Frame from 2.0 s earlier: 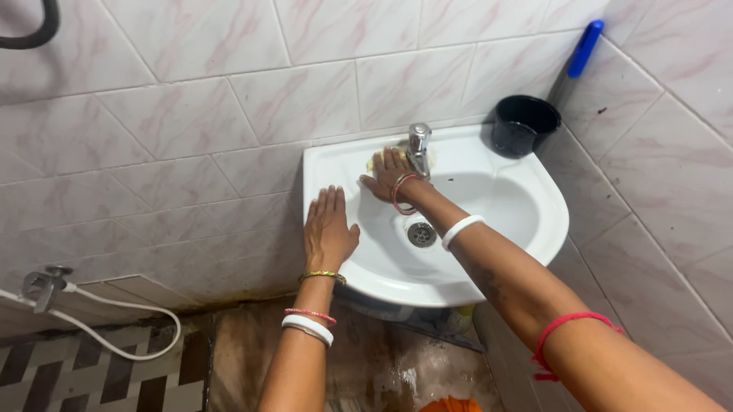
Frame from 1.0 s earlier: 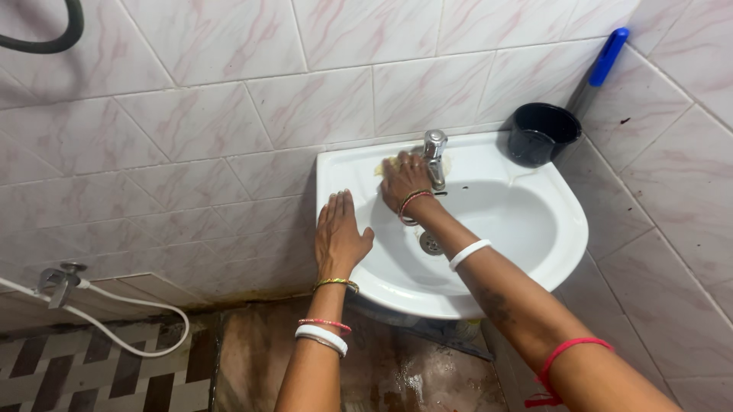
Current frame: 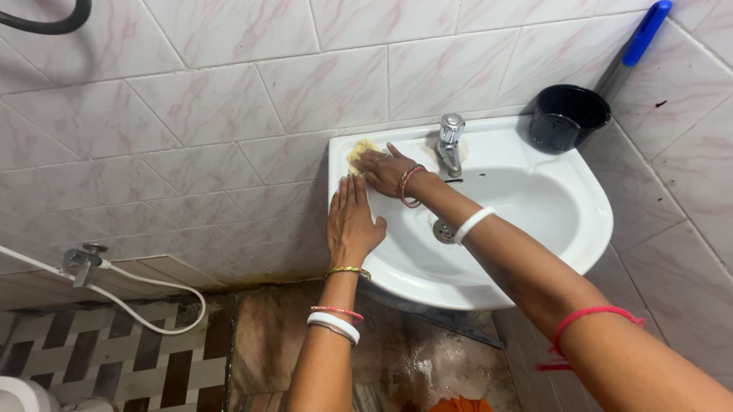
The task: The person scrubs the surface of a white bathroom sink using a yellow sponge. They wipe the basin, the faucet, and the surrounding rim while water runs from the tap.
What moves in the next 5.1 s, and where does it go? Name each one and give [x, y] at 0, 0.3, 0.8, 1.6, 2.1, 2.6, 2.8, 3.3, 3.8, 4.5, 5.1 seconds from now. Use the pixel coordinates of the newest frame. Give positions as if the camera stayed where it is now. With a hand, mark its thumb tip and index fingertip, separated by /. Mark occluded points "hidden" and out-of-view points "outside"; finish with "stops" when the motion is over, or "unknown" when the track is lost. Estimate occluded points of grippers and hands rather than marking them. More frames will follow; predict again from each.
yellow sponge: [362, 156] [356, 158] [374, 151] [380, 167] [392, 167] [374, 157] [392, 165] [354, 166] [358, 157] [359, 155] [361, 161]
left hand: [381, 220]/[355, 174] [381, 220]/[352, 175] [379, 221]/[354, 175] [382, 219]/[357, 175] [393, 206]/[373, 165] [394, 168]/[380, 144] [408, 183]/[405, 158] [375, 179]/[362, 156] [379, 172]/[364, 147] [376, 168]/[366, 146] [393, 176]/[365, 153]
right hand: [369, 175]/[355, 162] [363, 183]/[350, 170] [372, 170]/[366, 151] [380, 194]/[370, 176] [429, 154]/[436, 129] stops

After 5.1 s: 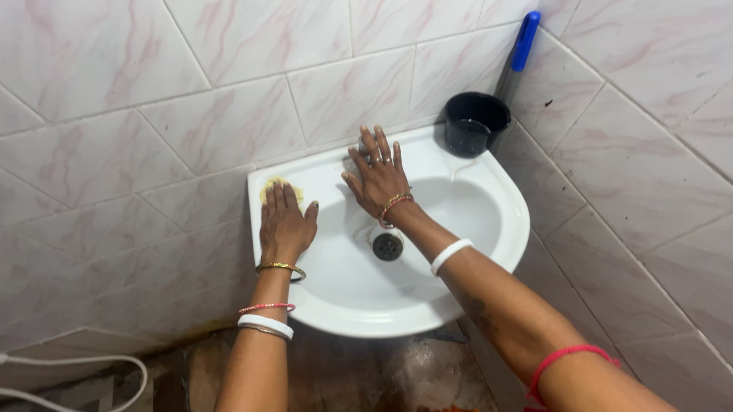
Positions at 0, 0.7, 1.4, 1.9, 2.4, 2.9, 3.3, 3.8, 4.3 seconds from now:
yellow sponge: [279, 192] [334, 181] [278, 212] [272, 182] [327, 169] [269, 195] [273, 227] [278, 200] [276, 193]
left hand: [314, 203]/[284, 183] [357, 198]/[347, 173] [314, 220]/[282, 204] [314, 190]/[278, 169] [348, 182]/[344, 161] [302, 201]/[275, 183] [308, 240]/[282, 215] [314, 209]/[284, 189] [311, 199]/[280, 181]

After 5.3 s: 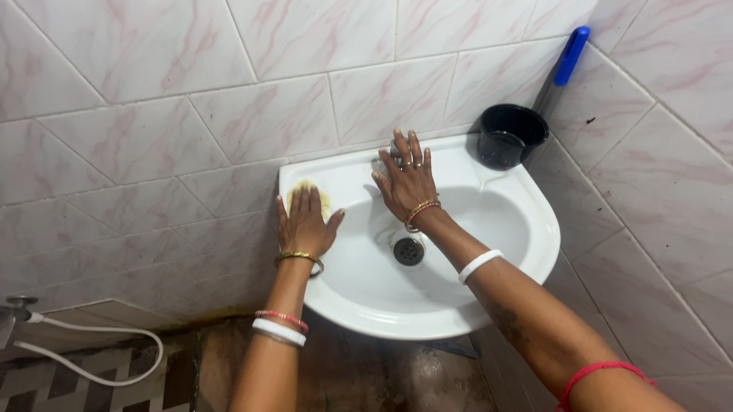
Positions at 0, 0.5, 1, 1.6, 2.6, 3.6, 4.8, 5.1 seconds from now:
yellow sponge: [306, 197] [308, 208] [308, 211] [312, 210] [312, 186] [362, 192] [358, 179] [354, 186]
left hand: [343, 209]/[312, 182] [344, 218]/[313, 196] [344, 219]/[311, 205] [353, 214]/[317, 203] [352, 199]/[317, 176] [351, 205]/[329, 179] [330, 213]/[309, 190] [331, 213]/[308, 189]
right hand: [375, 177]/[382, 155] [374, 177]/[381, 155] [375, 176]/[383, 155] [376, 177]/[383, 155] [376, 178]/[384, 155] [375, 180]/[382, 151] [351, 195]/[351, 167] [357, 202]/[351, 177]

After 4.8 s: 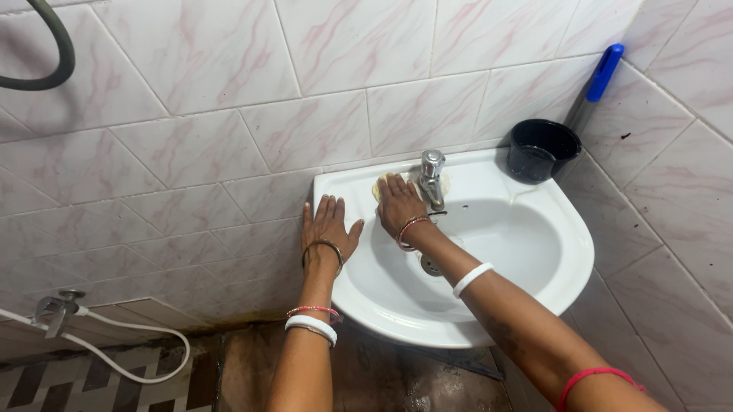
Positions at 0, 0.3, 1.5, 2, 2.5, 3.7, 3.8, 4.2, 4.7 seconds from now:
yellow sponge: [387, 189] [383, 195] [369, 192] [386, 187] [388, 188] [399, 189] [391, 188] [358, 205] [369, 205]
right hand: [380, 204]/[381, 177] [386, 211]/[380, 186] [377, 208]/[363, 189] [386, 201]/[384, 177] [379, 203]/[387, 177] [398, 205]/[396, 178] [386, 202]/[390, 179] [365, 217]/[353, 199] [383, 219]/[365, 198]

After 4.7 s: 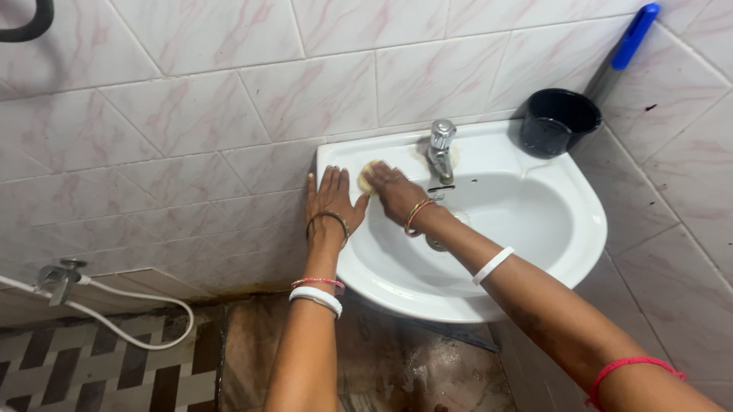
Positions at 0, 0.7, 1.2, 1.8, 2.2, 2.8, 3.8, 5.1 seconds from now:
yellow sponge: [372, 176] [366, 178] [374, 177] [378, 165] [412, 175] [461, 160] [477, 147] [504, 159]
left hand: [366, 196]/[342, 168] [358, 183]/[343, 169] [358, 182]/[341, 170] [360, 183]/[342, 168] [368, 192]/[362, 162] [391, 186]/[381, 157] stops
right hand: [387, 192]/[369, 169] [372, 196]/[359, 177] [378, 191]/[370, 169] [375, 184]/[374, 161] [426, 206]/[410, 172] [457, 178]/[453, 151] [468, 167]/[466, 141] [516, 178]/[501, 152]

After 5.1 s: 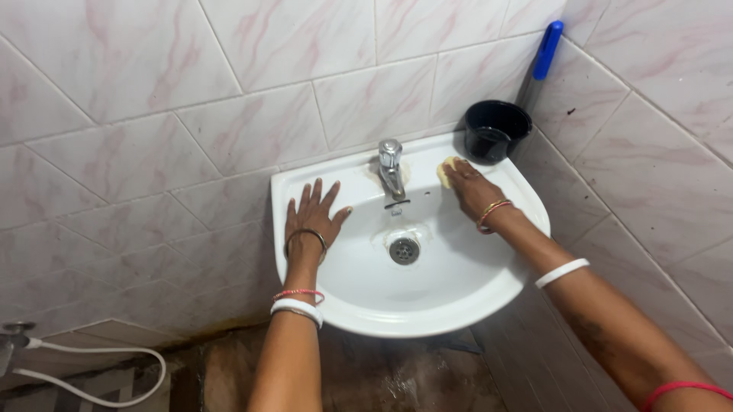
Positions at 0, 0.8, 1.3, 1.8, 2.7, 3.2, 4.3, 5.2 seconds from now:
yellow sponge: [451, 172] [413, 172] [412, 168] [408, 165] [412, 175] [416, 165] [410, 167] [433, 168]
right hand: [464, 188]/[447, 166] [419, 184]/[408, 165] [416, 183]/[403, 164] [413, 178]/[400, 160] [416, 189]/[404, 169] [419, 176]/[412, 156] [415, 184]/[407, 165] [438, 180]/[429, 157]

